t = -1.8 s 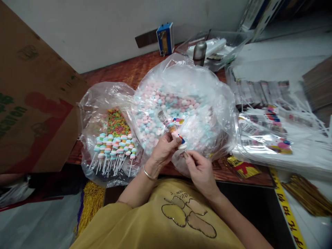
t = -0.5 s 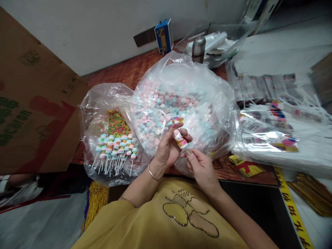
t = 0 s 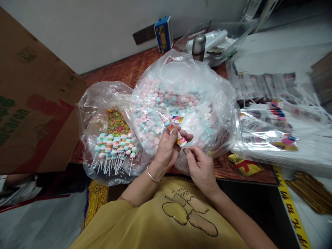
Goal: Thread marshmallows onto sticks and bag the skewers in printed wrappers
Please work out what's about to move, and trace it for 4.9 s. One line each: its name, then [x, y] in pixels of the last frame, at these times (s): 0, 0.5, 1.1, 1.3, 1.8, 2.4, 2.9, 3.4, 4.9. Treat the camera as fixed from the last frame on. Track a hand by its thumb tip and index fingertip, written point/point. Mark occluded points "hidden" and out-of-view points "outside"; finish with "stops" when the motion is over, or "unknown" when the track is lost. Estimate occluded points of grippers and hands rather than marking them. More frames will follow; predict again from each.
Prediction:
pastel marshmallow skewer: [176, 135] [170, 133] [171, 135] [175, 132] [171, 116] [169, 118] [180, 119] [174, 126] [182, 152]
printed clear wrapper: [174, 132] [169, 131] [170, 134] [174, 131] [171, 116] [169, 118] [180, 120] [174, 126] [182, 152]
left hand: [178, 128]/[178, 129] [174, 123]/[174, 124] [175, 119]/[175, 119] [178, 126]/[180, 126] [183, 136]/[187, 139] [182, 137]/[179, 146] [179, 142]/[182, 134] [186, 141]/[188, 143] [180, 165]/[178, 172]
right hand: [186, 150]/[183, 154] [185, 154]/[181, 154] [182, 151]/[180, 158] [184, 149]/[182, 152] [182, 145]/[178, 141] [186, 152]/[183, 153] [187, 151]/[184, 153] [188, 142]/[186, 150] [207, 173]/[203, 165]

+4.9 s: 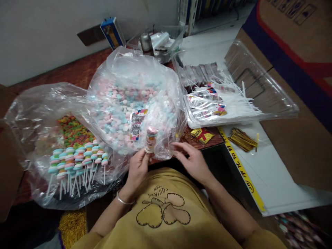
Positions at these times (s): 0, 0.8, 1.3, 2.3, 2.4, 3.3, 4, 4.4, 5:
pastel marshmallow skewer: [150, 140] [158, 139] [162, 151] [164, 135] [161, 134] [156, 129] [154, 130] [143, 165] [147, 141]
printed clear wrapper: [150, 140] [158, 139] [162, 151] [164, 135] [161, 134] [156, 129] [154, 130] [143, 165] [147, 141]
gold twist tie: hidden [188, 143] [160, 150] [156, 147] [154, 146] [153, 144] [150, 145] [151, 146] hidden
left hand: [151, 152]/[152, 159] [141, 149]/[149, 143] [153, 161]/[161, 164] [153, 149]/[154, 146] [152, 147]/[153, 146] [151, 144]/[150, 145] [147, 142]/[148, 145] [142, 141]/[141, 136] [140, 147]/[157, 145]
right hand: [175, 151]/[171, 145] [195, 146]/[195, 150] [165, 145]/[166, 152] [159, 150]/[160, 155] [158, 147]/[160, 151] [156, 145]/[157, 148] [150, 145]/[154, 146] [152, 150]/[156, 153] [154, 141]/[155, 144]

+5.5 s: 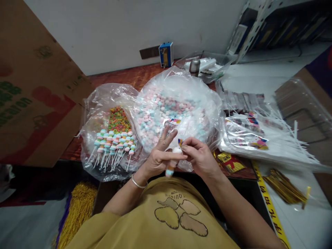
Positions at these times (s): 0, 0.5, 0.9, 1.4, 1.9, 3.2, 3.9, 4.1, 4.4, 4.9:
pastel marshmallow skewer: [173, 160] [136, 185] hidden hidden hidden hidden hidden hidden hidden hidden
printed clear wrapper: [173, 160] [136, 185] hidden hidden hidden hidden hidden hidden hidden hidden
printed clear wrapper: [170, 126] [170, 126] [170, 126] [170, 127] [170, 129] [158, 144] [154, 143] stops
left hand: [176, 158]/[186, 157] [102, 190]/[135, 165] [81, 190]/[97, 186] [167, 136]/[168, 135] [167, 138]/[167, 135] [155, 139]/[155, 143] [147, 139]/[147, 144] [156, 140]/[154, 142] [150, 138]/[153, 143] [152, 137]/[153, 141]
right hand: [182, 146]/[184, 148] [131, 168]/[128, 165] [120, 200]/[120, 201] [166, 150]/[162, 151] [175, 120]/[175, 122] [161, 144]/[168, 153] [159, 145]/[160, 143] [161, 144]/[161, 147] [159, 147]/[160, 149] [160, 149]/[153, 141]

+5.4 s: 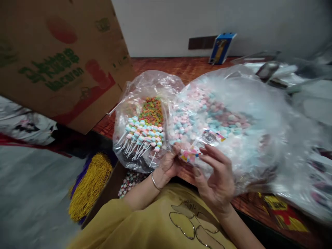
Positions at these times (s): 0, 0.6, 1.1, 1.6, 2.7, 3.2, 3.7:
printed clear wrapper: [186, 154] [114, 169] [140, 149] [157, 146] [174, 147] [179, 146] [183, 150]
pastel marshmallow skewer: hidden [149, 138] [173, 149] [186, 160] [187, 159] stops
left hand: [175, 147]/[175, 152] [107, 165]/[113, 170] [132, 144]/[137, 152] [159, 144]/[159, 149] [178, 135]/[176, 140] [183, 134]/[183, 141] [184, 133]/[187, 142]
right hand: [196, 166]/[200, 155] [141, 147]/[144, 154] [181, 163]/[175, 158] [210, 181]/[199, 171] [202, 178]/[200, 178] [199, 174]/[196, 187] [196, 176]/[195, 176]

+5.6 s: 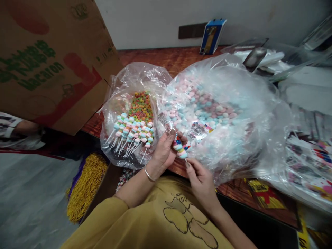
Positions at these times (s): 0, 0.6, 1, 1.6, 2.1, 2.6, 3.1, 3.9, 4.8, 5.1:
printed clear wrapper: [170, 129] [172, 128] [177, 127] [177, 131] [177, 130] [174, 134] [179, 136] [182, 144] [182, 142] [180, 142]
pastel marshmallow skewer: [178, 145] [182, 142] [184, 141] [183, 142] [182, 139] [179, 144] [181, 140] [182, 146] [184, 146] [180, 143]
left hand: [177, 128]/[176, 131] [184, 134]/[181, 127] [192, 148]/[186, 129] [189, 134]/[190, 135] [188, 133]/[191, 135] [180, 125]/[185, 129] [183, 124]/[183, 125] [182, 124]/[187, 130] [188, 133]/[189, 136] [180, 129]/[184, 132]

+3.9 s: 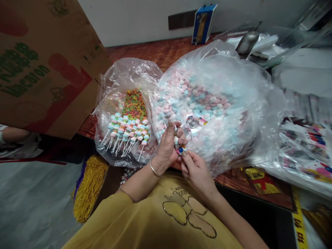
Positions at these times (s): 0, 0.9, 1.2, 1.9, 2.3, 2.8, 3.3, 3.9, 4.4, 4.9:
printed clear wrapper: [175, 140] [176, 137] [173, 137] [184, 131] [182, 132] [180, 132] [166, 136] [167, 135] [181, 129] [183, 131]
pastel marshmallow skewer: [176, 141] [178, 141] [174, 139] [185, 132] [183, 134] [181, 133] [169, 140] [168, 136] [181, 129] [183, 131]
left hand: [173, 119]/[180, 125] [180, 128]/[182, 131] [172, 124]/[177, 127] [186, 143]/[180, 137] [181, 142]/[184, 141] [179, 146]/[183, 147] [166, 125]/[172, 126] [174, 123]/[175, 129] [187, 141]/[178, 135] [185, 146]/[187, 146]
right hand: [182, 151]/[180, 161] [182, 150]/[182, 159] [183, 153]/[179, 159] [190, 154]/[187, 157] [187, 155]/[186, 159] [188, 156]/[186, 160] [184, 159]/[178, 159] [182, 157]/[179, 158] [189, 153]/[187, 155] [189, 154]/[186, 157]

